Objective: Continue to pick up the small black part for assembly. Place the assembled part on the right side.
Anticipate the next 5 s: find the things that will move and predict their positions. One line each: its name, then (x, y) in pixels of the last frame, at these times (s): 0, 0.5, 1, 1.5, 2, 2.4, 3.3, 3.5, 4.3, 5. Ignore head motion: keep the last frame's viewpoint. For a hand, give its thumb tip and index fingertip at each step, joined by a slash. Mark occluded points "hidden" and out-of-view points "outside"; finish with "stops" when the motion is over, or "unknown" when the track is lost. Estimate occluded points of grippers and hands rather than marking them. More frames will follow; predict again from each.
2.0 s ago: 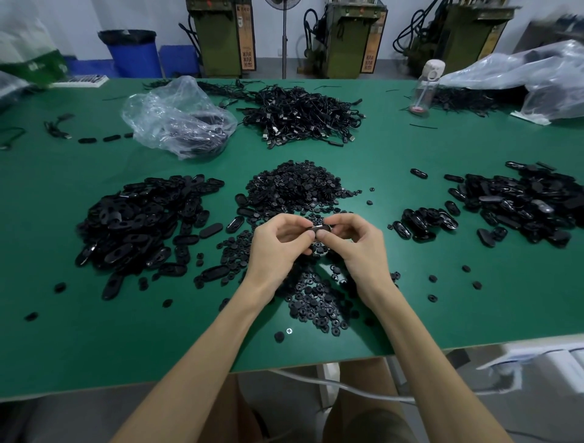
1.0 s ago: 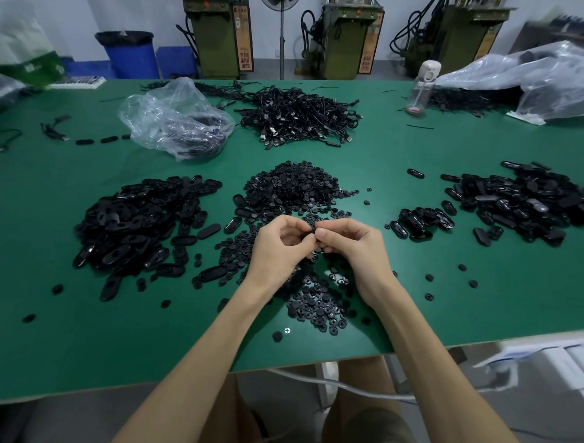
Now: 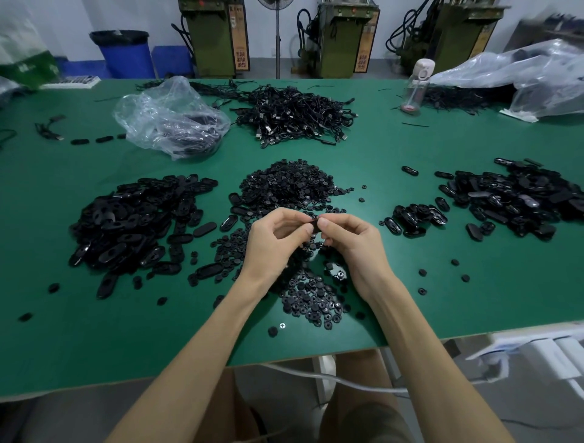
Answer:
black oval plastic shell: (315, 225) (360, 188) (400, 209) hidden hidden hidden hidden hidden hidden hidden
left hand: (308, 228)/(309, 220) (301, 224)/(308, 221) (308, 231)/(315, 232) (307, 226)/(314, 227) (243, 201)/(258, 199) (222, 199)/(228, 192) (185, 200)/(183, 191) (185, 191)/(180, 187) (301, 227)/(304, 223) (307, 240)/(305, 216)
right hand: (319, 225)/(320, 221) (365, 197)/(358, 194) (406, 210)/(404, 205) (362, 250)/(370, 240) (309, 247)/(323, 222) (296, 241)/(306, 224) (298, 240)/(306, 224) (299, 240)/(306, 225) (315, 237)/(316, 230) (323, 235)/(321, 227)

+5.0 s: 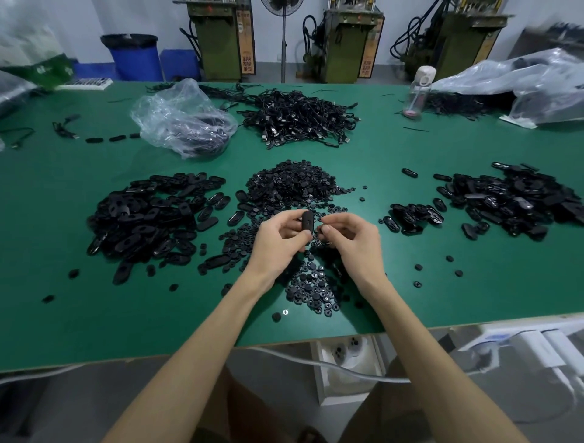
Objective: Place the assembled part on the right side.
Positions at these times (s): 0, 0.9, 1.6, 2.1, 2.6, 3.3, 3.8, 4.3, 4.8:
black oval plastic shell: (308, 221) (308, 225) (310, 221) (316, 224) (308, 228) (314, 230) (321, 226) (317, 228) (311, 232)
left hand: (309, 234)/(308, 212) (316, 238)/(308, 216) (312, 232)/(312, 220) (311, 229)/(315, 222) (308, 224)/(314, 227) (313, 229)/(315, 231) (313, 230)/(314, 231) (314, 231)/(314, 234) (311, 235)/(309, 236)

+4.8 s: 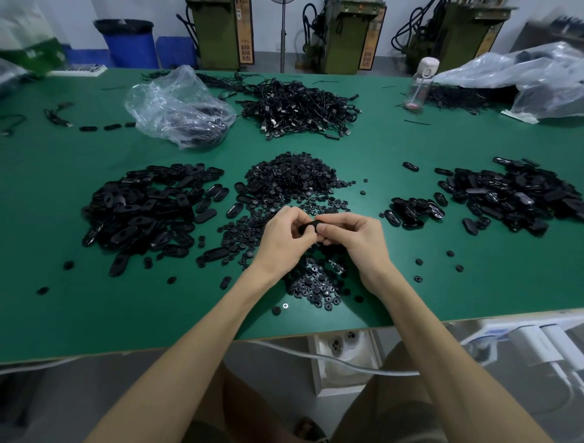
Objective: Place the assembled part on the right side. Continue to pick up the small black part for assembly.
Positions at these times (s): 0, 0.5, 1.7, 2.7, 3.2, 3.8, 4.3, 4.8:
black oval plastic shell: (311, 226) (334, 203) (352, 185) (407, 209) hidden hidden hidden hidden
left hand: (312, 228)/(309, 229) (310, 216)/(312, 210) (323, 225)/(321, 228) (304, 201)/(311, 203) (200, 199)/(182, 183) (188, 194)/(182, 190) (230, 187)/(239, 179) (290, 218)/(305, 204)
right hand: (319, 231)/(318, 221) (340, 209)/(339, 199) (347, 194)/(347, 195) (413, 201)/(408, 197) (346, 255)/(359, 222) (291, 233)/(305, 208) (304, 226)/(305, 228) (325, 212)/(322, 210)

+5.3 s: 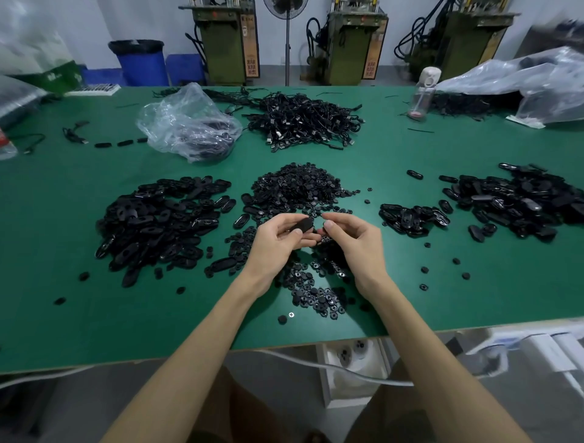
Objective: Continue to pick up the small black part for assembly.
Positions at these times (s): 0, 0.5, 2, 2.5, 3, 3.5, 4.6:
left hand: (298, 232)/(305, 220) (300, 232)/(311, 222) (300, 226)/(298, 223) (302, 230)/(305, 222) (309, 236)/(309, 225) stops
right hand: (327, 225)/(323, 217) (333, 223)/(330, 218) (329, 225)/(331, 221) (320, 229)/(322, 228) (319, 229)/(319, 230) (316, 232)/(319, 234) (316, 231)/(317, 235)

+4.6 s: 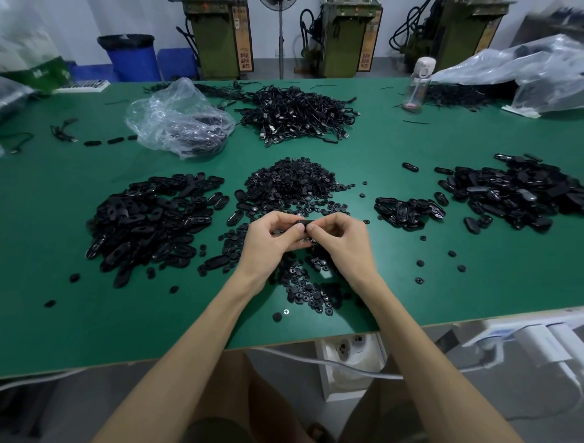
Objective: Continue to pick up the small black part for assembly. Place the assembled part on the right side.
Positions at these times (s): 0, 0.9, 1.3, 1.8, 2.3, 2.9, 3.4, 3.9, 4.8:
black oval plastic shell: (305, 224) (302, 226) (305, 225) (300, 231) (303, 230) (306, 230) (366, 198) (407, 213) hidden
left hand: (300, 229)/(301, 223) (299, 231)/(299, 224) (302, 231)/(300, 225) (301, 236)/(303, 229) (301, 234)/(304, 226) (304, 234)/(303, 226) (243, 203)/(255, 193) (208, 212)/(200, 210) (289, 214)/(302, 218)
right hand: (310, 227)/(312, 230) (308, 232)/(306, 231) (312, 227)/(310, 221) (309, 232)/(309, 230) (313, 231)/(313, 230) (314, 231)/(314, 230) (373, 204)/(373, 198) (408, 217)/(405, 212) (318, 228)/(320, 231)

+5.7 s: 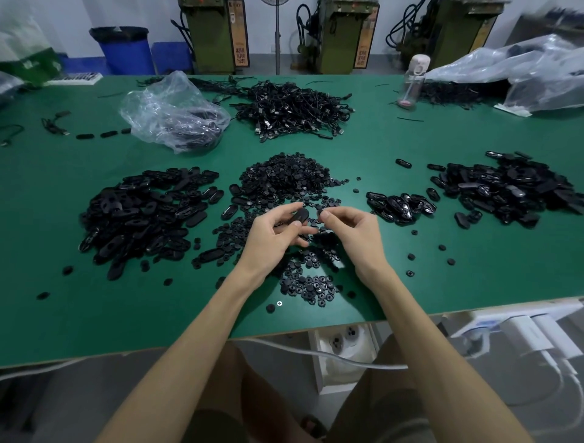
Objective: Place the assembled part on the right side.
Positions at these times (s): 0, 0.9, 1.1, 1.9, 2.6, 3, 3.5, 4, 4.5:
left hand: (298, 223)/(301, 203) (302, 222)/(304, 225) (300, 220)/(302, 224) (297, 228)/(303, 224) (296, 225)/(295, 216) (295, 223)/(294, 215) (299, 228)/(303, 212) (303, 232)/(306, 212) (295, 229)/(299, 215)
right hand: (322, 212)/(321, 214) (306, 225)/(310, 231) (309, 222)/(315, 225) (305, 231)/(309, 227) (313, 227)/(315, 219) (318, 224)/(311, 215) (313, 219)/(311, 221) (317, 219)/(316, 216) (317, 220)/(316, 215)

